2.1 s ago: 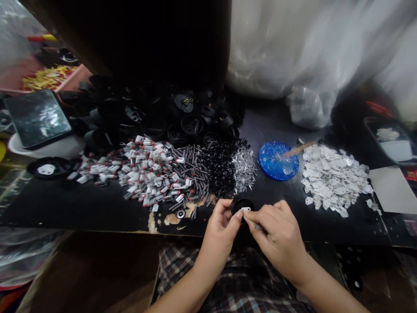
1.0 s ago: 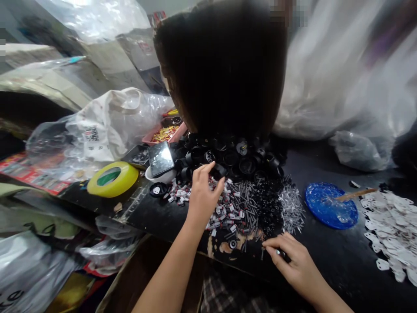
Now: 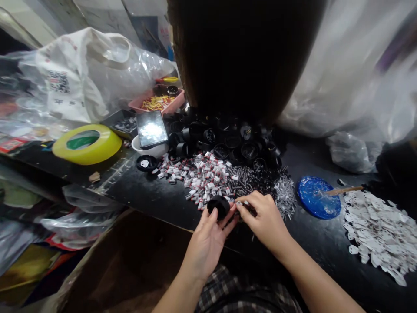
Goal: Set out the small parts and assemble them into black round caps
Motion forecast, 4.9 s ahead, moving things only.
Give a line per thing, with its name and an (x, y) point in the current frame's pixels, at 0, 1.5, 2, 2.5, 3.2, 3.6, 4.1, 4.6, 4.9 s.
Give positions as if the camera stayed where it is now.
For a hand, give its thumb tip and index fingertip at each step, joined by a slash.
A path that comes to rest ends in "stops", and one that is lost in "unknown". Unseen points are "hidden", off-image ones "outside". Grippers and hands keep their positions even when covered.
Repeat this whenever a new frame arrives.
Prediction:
black round cap: (218, 207) (245, 216) (258, 221) (259, 220) (282, 230) (283, 236) (269, 245) (254, 224) (258, 224)
small screwdriver: (248, 206) (275, 218) (357, 213) (356, 211) (327, 233) (325, 247) (299, 237) (282, 230) (290, 239)
white and red clip with spring: (238, 203) (260, 216) (342, 204) (342, 204) (300, 226) (299, 235) hidden hidden hidden
left hand: (219, 207)/(221, 202) (247, 216)/(242, 208) (260, 223)/(254, 212) (259, 219)/(253, 210) (280, 226)/(284, 224) (279, 235)/(281, 226) (265, 239)/(266, 233) (255, 223)/(254, 218) (260, 223)/(258, 218)
right hand: (238, 205)/(234, 202) (263, 218)/(263, 220) (350, 207)/(352, 211) (346, 206)/(347, 210) (307, 227)/(307, 231) (306, 238)/(304, 238) (286, 239)/(283, 246) (272, 227)/(272, 228) (278, 231)/(274, 229)

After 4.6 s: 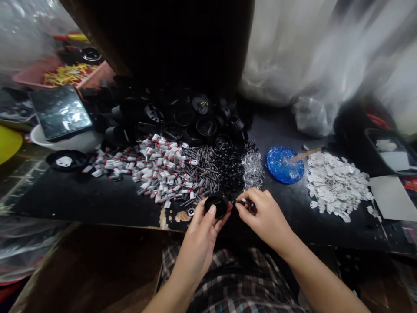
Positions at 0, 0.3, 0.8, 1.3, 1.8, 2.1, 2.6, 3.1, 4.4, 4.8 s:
black round cap: (216, 205) (220, 204) (225, 212) (231, 224) (227, 217) (227, 217) (218, 209) (223, 229) (225, 203) (234, 202)
small screwdriver: (248, 204) (253, 212) (255, 212) (261, 218) (259, 222) (256, 227) (249, 218) (249, 231) (258, 208) (257, 214)
left hand: (217, 204)/(218, 199) (221, 203)/(221, 198) (221, 209)/(223, 200) (229, 218)/(235, 214) (226, 210)/(228, 204) (227, 210)/(229, 204) (217, 204)/(220, 200) (218, 222)/(226, 210) (226, 201)/(228, 196) (238, 211)/(232, 201)
right hand: (238, 204)/(238, 204) (241, 207)/(237, 205) (241, 210)/(240, 209) (239, 226)/(246, 226) (245, 216)/(240, 216) (244, 218)/(238, 217) (249, 226)/(237, 214) (248, 228)/(239, 240) (246, 203)/(245, 208) (247, 205)/(244, 209)

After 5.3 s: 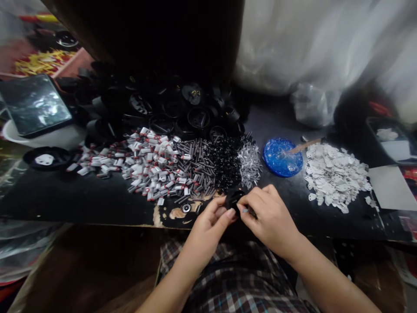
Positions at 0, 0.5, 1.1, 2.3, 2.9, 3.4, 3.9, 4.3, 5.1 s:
black round cap: (236, 200) (238, 200) (242, 199) (231, 195) (235, 198) (236, 198) (230, 195) (250, 199) (228, 206)
small screwdriver: (251, 211) (256, 212) (309, 202) (261, 223) (257, 219) (253, 215) (266, 215) (287, 202) (259, 212)
flat white plastic plate: hidden hidden hidden (241, 211) (239, 202) (240, 202) (247, 203) (274, 196) (270, 192)
small silver pin: (237, 203) (240, 201) (242, 200) (230, 194) hidden hidden hidden hidden hidden
left hand: (235, 209)/(237, 201) (238, 207)/(238, 200) (237, 204)/(237, 198) (230, 201)/(229, 195) (236, 207)/(234, 194) (238, 209)/(234, 198) (229, 203)/(227, 195) (244, 212)/(256, 196) (227, 204)/(227, 197)
right hand: (241, 203)/(241, 211) (246, 203)/(243, 208) (294, 196)/(287, 194) (247, 215)/(242, 213) (246, 207)/(240, 207) (248, 206)/(243, 208) (256, 206)/(251, 209) (279, 200)/(278, 200) (251, 208)/(251, 211)

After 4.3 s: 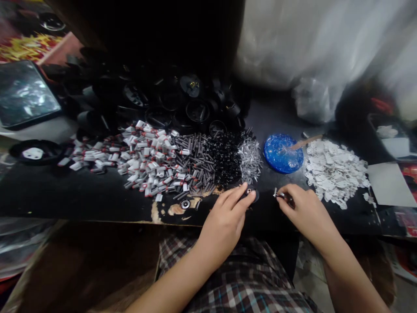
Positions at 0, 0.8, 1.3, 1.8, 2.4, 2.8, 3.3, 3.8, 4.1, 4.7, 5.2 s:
black round cap: (250, 195) (228, 202) (233, 199) (239, 200) (239, 201) (241, 205) (235, 194) (233, 193) (226, 193) (236, 198) (224, 210)
small screwdriver: (287, 198) (260, 208) (261, 211) (253, 214) (255, 215) (255, 214) (283, 195) (271, 207) (260, 215) (256, 216) (244, 227)
flat white plastic plate: (275, 192) (271, 188) (271, 188) (271, 188) (271, 188) (271, 188) (272, 190) (253, 201) (241, 204) (240, 202) (226, 213)
small silver pin: hidden (246, 204) (241, 202) (240, 203) (240, 202) (237, 199) (233, 195) (232, 194) (225, 195) hidden hidden
left hand: (244, 209)/(256, 192) (228, 201)/(228, 193) (232, 205)/(230, 193) (241, 210)/(239, 198) (240, 209)/(239, 201) (244, 213)/(243, 203) (231, 199)/(235, 195) (228, 197)/(234, 193) (222, 197)/(229, 193) (236, 206)/(234, 199) (218, 216)/(218, 212)
right hand: (279, 197)/(278, 197) (251, 204)/(251, 207) (248, 204)/(245, 208) (246, 204)/(244, 211) (246, 205)/(243, 210) (247, 205)/(247, 214) (274, 192)/(271, 189) (256, 202)/(254, 204) (244, 210)/(241, 208) (244, 207)/(242, 210) (226, 225)/(226, 229)

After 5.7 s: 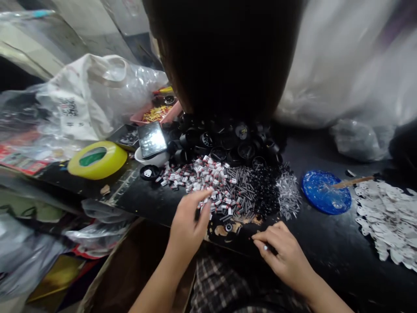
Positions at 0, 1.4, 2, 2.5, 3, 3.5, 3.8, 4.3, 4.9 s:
black round cap: hidden (221, 214) (218, 211) (231, 213) (257, 223) (264, 224) (264, 224) (281, 223) (283, 234)
small screwdriver: (269, 249) (253, 199) (259, 208) (266, 217) (298, 230) (365, 205) (363, 206) (334, 229) (327, 244)
white and red clip with spring: hidden hidden (235, 186) (247, 214) (281, 223) (346, 197) (346, 197) (304, 221) (300, 234)
left hand: (208, 204)/(212, 192) (218, 215)/(219, 206) (216, 211)/(214, 202) (229, 213)/(228, 203) (256, 220)/(252, 209) (263, 220)/(259, 213) (264, 220)/(260, 212) (282, 220)/(284, 219) (277, 232)/(278, 223)
right hand: (258, 241)/(253, 243) (242, 202)/(242, 201) (240, 187)/(241, 189) (254, 216)/(252, 217) (295, 222)/(296, 222) (352, 197)/(353, 201) (349, 199)/(351, 202) (312, 220)/(313, 224) (303, 238)/(300, 235)

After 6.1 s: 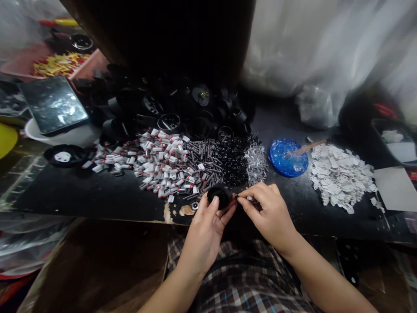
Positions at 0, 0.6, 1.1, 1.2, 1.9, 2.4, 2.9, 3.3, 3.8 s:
black round cap: (218, 197) (228, 208) (229, 211) (229, 211) (224, 206) (233, 204) (239, 195) (231, 198) (234, 198)
small screwdriver: (253, 201) (262, 207) (262, 215) (259, 218) (250, 210) (274, 185) (266, 196) (266, 191) (263, 202)
left hand: (220, 195)/(221, 192) (223, 204)/(225, 196) (227, 205)/(233, 201) (227, 204)/(231, 198) (220, 203)/(225, 197) (227, 205)/(229, 196) (234, 195)/(233, 187) (231, 196)/(231, 191) (237, 196)/(236, 192)
right hand: (241, 199)/(238, 199) (240, 206)/(241, 206) (242, 213)/(243, 213) (243, 212)/(240, 214) (245, 216)/(235, 210) (266, 188)/(266, 190) (260, 191)/(262, 195) (262, 189)/(261, 190) (251, 200)/(252, 203)

